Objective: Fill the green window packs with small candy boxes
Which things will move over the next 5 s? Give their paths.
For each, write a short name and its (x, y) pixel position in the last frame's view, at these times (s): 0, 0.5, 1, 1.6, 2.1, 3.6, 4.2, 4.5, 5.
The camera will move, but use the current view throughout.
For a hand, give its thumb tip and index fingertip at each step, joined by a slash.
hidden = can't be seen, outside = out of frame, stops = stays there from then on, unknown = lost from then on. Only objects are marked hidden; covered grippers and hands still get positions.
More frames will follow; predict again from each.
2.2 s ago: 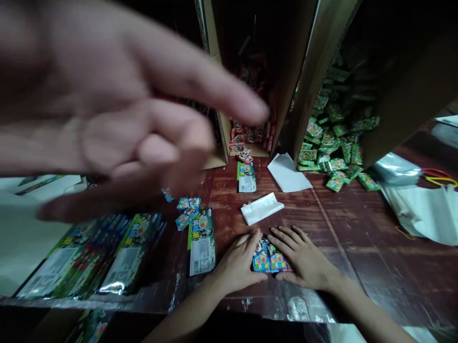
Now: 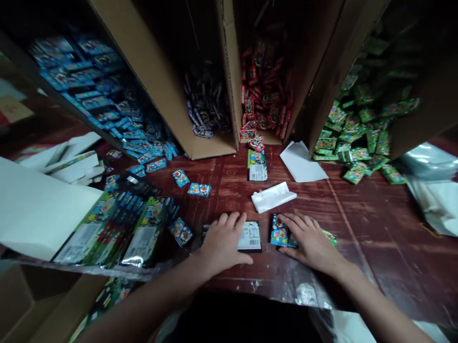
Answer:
green window pack: (232, 236) (233, 244) (239, 244) (243, 242) (245, 242) (246, 241) (245, 241) (245, 243) (248, 245)
bunch of small candy boxes: (295, 233) (291, 237) (296, 235) (299, 235) (303, 240) (306, 238) (308, 252) (292, 244) (297, 250)
left hand: (247, 253)/(243, 211) (239, 268)/(257, 245) (259, 264)/(254, 226) (258, 261)/(259, 222) (262, 263)/(262, 223) (264, 262)/(266, 224) (275, 265)/(281, 238) (260, 262)/(265, 224) (262, 266)/(271, 228)
right hand: (282, 247)/(278, 216) (289, 255)/(275, 220) (281, 248)/(280, 217) (284, 246)/(287, 217) (284, 264)/(278, 225) (291, 263)/(284, 223) (307, 268)/(296, 237) (293, 260)/(282, 233) (299, 269)/(283, 238)

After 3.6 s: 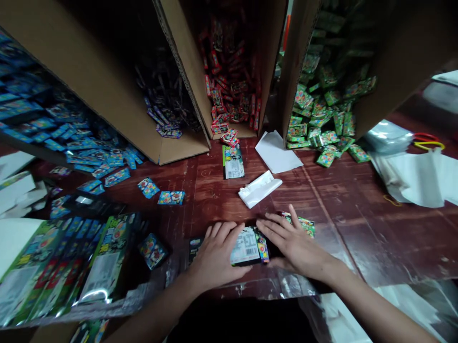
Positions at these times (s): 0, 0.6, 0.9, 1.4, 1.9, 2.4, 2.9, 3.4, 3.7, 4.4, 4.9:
green window pack: (226, 248) (225, 249) (225, 251) (229, 252) (231, 247) (233, 248) (236, 249) (236, 246) (229, 240) (230, 262) (242, 245)
bunch of small candy boxes: (283, 235) (288, 248) (271, 243) (277, 249) (275, 224) (274, 245) (274, 245) (273, 235) (270, 221) (269, 239) (255, 208)
left hand: (246, 268)/(244, 227) (257, 269)/(261, 238) (241, 269)/(243, 227) (244, 273)/(249, 230) (249, 263)/(249, 225) (250, 267)/(252, 228) (253, 272)/(257, 231) (255, 258)/(252, 222) (249, 247)/(241, 213) (251, 268)/(253, 219) (260, 243)/(235, 203)
right hand: (272, 264)/(261, 224) (289, 264)/(275, 236) (274, 259)/(260, 233) (280, 268)/(261, 239) (275, 244)/(265, 218) (277, 274)/(260, 230) (284, 266)/(266, 227) (282, 253)/(268, 219) (277, 238)/(271, 205) (283, 258)/(259, 224) (269, 240)/(260, 200)

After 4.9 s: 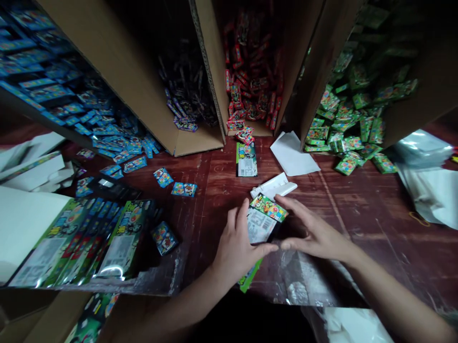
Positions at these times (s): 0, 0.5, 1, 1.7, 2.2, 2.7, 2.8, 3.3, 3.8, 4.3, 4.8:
green window pack: (253, 243) (244, 261) (240, 258) (246, 254) (242, 240) (242, 240) (241, 241) (241, 254) (230, 230) (243, 259) (238, 274)
left hand: (270, 243)/(248, 201) (238, 241)/(235, 224) (234, 223)/(236, 222) (248, 225)/(247, 223) (248, 196)/(252, 184) (242, 194)/(246, 187) (239, 206)/(243, 205) (238, 224)/(244, 218) (209, 215)/(203, 195) (235, 241)/(228, 225) (230, 242)/(231, 242)
right hand: (281, 242)/(275, 200) (261, 237)/(262, 218) (256, 231)/(253, 225) (262, 207)/(256, 204) (258, 189)/(253, 184) (276, 173)/(276, 176) (271, 185)/(273, 191) (248, 221)/(249, 211) (277, 217)/(290, 186) (261, 234)/(290, 198) (259, 249)/(277, 213)

